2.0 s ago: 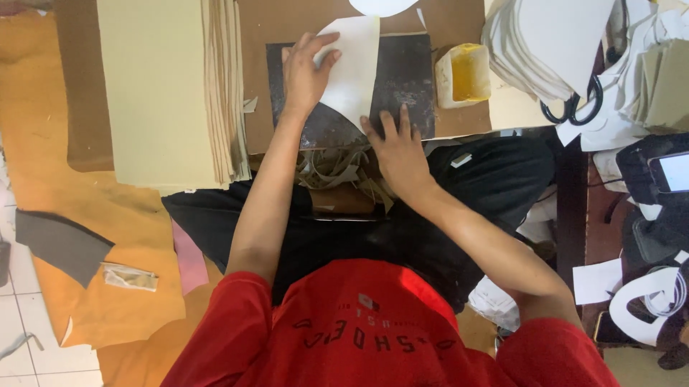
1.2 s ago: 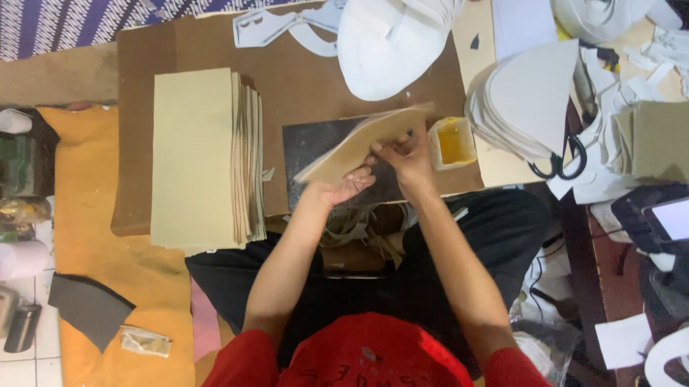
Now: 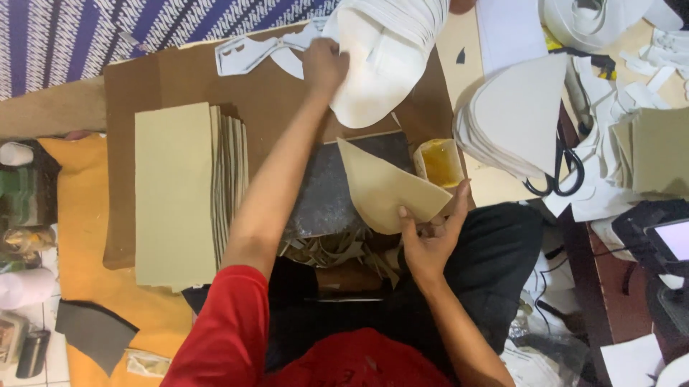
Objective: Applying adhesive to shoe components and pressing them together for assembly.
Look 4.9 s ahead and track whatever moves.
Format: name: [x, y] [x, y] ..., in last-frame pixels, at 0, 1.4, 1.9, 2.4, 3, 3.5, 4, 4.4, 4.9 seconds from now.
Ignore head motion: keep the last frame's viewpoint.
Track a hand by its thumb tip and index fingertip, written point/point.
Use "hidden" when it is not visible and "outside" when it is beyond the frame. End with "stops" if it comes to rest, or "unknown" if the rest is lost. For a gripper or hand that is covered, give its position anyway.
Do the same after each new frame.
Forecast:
tan and white half-round toe piece: [388, 191] [304, 224] [303, 207] [303, 205] [303, 206] [299, 203] [306, 202] [301, 200] [305, 205]
white slotted shoe upper: [377, 65] [307, 166] [307, 166] [307, 166] [307, 166] [304, 169] [306, 167] [307, 161] [308, 161]
left hand: [342, 57]/[339, 51] [281, 225]/[279, 225] [272, 204]/[265, 219] [274, 202]/[266, 216] [276, 208]/[243, 201] [329, 211]/[323, 182] [320, 209]/[313, 183] [307, 210]/[290, 182] [304, 210]/[286, 183]
right hand: [403, 217]/[465, 187] [331, 225]/[365, 188] [338, 200]/[362, 163] [336, 201]/[357, 165] [336, 200]/[363, 165] [337, 199]/[368, 165] [329, 204]/[330, 174] [290, 221]/[293, 182] [299, 230]/[314, 177]

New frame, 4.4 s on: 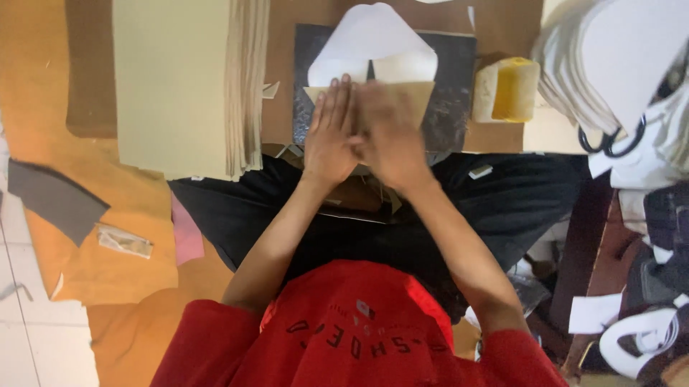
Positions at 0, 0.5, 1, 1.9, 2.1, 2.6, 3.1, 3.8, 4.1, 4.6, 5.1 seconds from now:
tan and white half-round toe piece: [368, 112] [374, 118] [372, 122] [373, 126] [373, 129] [389, 115] hidden hidden hidden hidden hidden
white slotted shoe upper: [372, 62] [375, 63] [373, 68] [374, 66] [373, 69] [380, 60] [385, 138] [386, 148] [389, 152] [392, 147] [392, 166]
left hand: [369, 125]/[356, 86] [367, 125]/[354, 86] [385, 143]/[389, 95] [354, 148]/[334, 92] [348, 172]/[348, 99] [366, 126]/[379, 111] [356, 147]/[352, 138] [351, 182]/[354, 178] [330, 171]/[327, 180] [320, 156]/[330, 167] [370, 202]/[377, 165]
right hand: [353, 134]/[371, 86] [367, 147]/[394, 84] [375, 142]/[389, 86] [391, 143]/[419, 86] [392, 148]/[419, 84] [397, 150]/[403, 100] [435, 152]/[433, 120] [415, 187]/[415, 152] [423, 187]/[425, 155] [427, 185]/[431, 150] [417, 208]/[421, 169]

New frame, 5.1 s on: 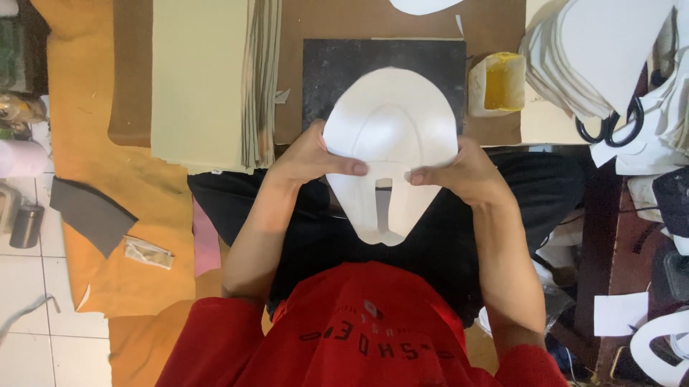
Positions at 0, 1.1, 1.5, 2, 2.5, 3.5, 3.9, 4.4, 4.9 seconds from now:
white slotted shoe upper: [389, 153] [396, 149] [399, 151] [400, 141] [399, 141] [406, 122] [517, 68] outside outside
left hand: [364, 174]/[370, 141] [366, 123]/[356, 150] [369, 152]/[381, 105] [374, 167]/[381, 121] [369, 170]/[378, 133] [349, 134]/[344, 142] [419, 61]/[437, 57] outside outside
right hand: [412, 184]/[413, 148] [416, 139]/[425, 125] [434, 110]/[430, 108] [418, 161]/[424, 115] [419, 174]/[420, 117] [431, 143]/[443, 126] [564, 80]/[568, 58] outside outside

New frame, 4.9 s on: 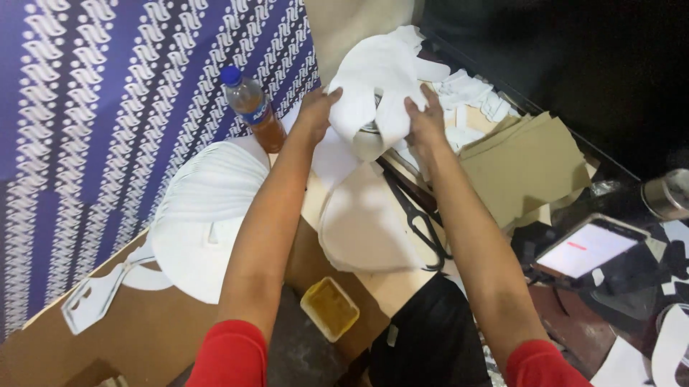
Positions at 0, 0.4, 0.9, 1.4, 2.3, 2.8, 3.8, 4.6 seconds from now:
white slotted shoe upper: [375, 92] [381, 85] [341, 162] hidden hidden hidden hidden hidden
tan and white half-round toe piece: [368, 224] [368, 224] [368, 224] [368, 224] [364, 224] [318, 282] outside [262, 380]
left hand: [339, 91]/[340, 88] [354, 85]/[330, 75] [293, 243]/[287, 241] outside outside outside outside outside
right hand: [408, 103]/[422, 86] [406, 96]/[432, 80] [358, 202]/[363, 193] outside [321, 351]/[303, 314] outside outside outside

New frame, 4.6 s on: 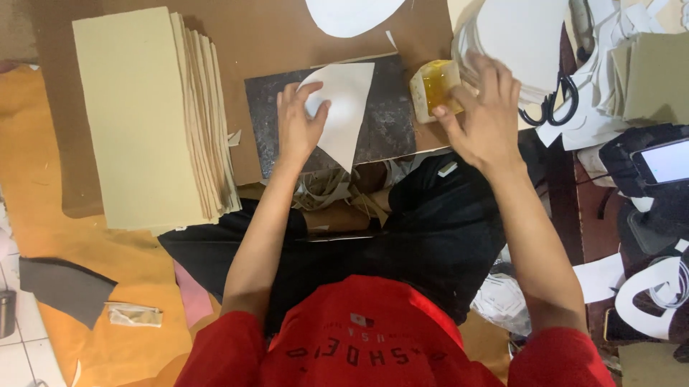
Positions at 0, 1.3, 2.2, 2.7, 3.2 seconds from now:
right hand: [434, 105]/[449, 99] [391, 101]/[376, 68] [383, 113]/[363, 93] [359, 163]/[342, 139] [356, 158]/[344, 128]

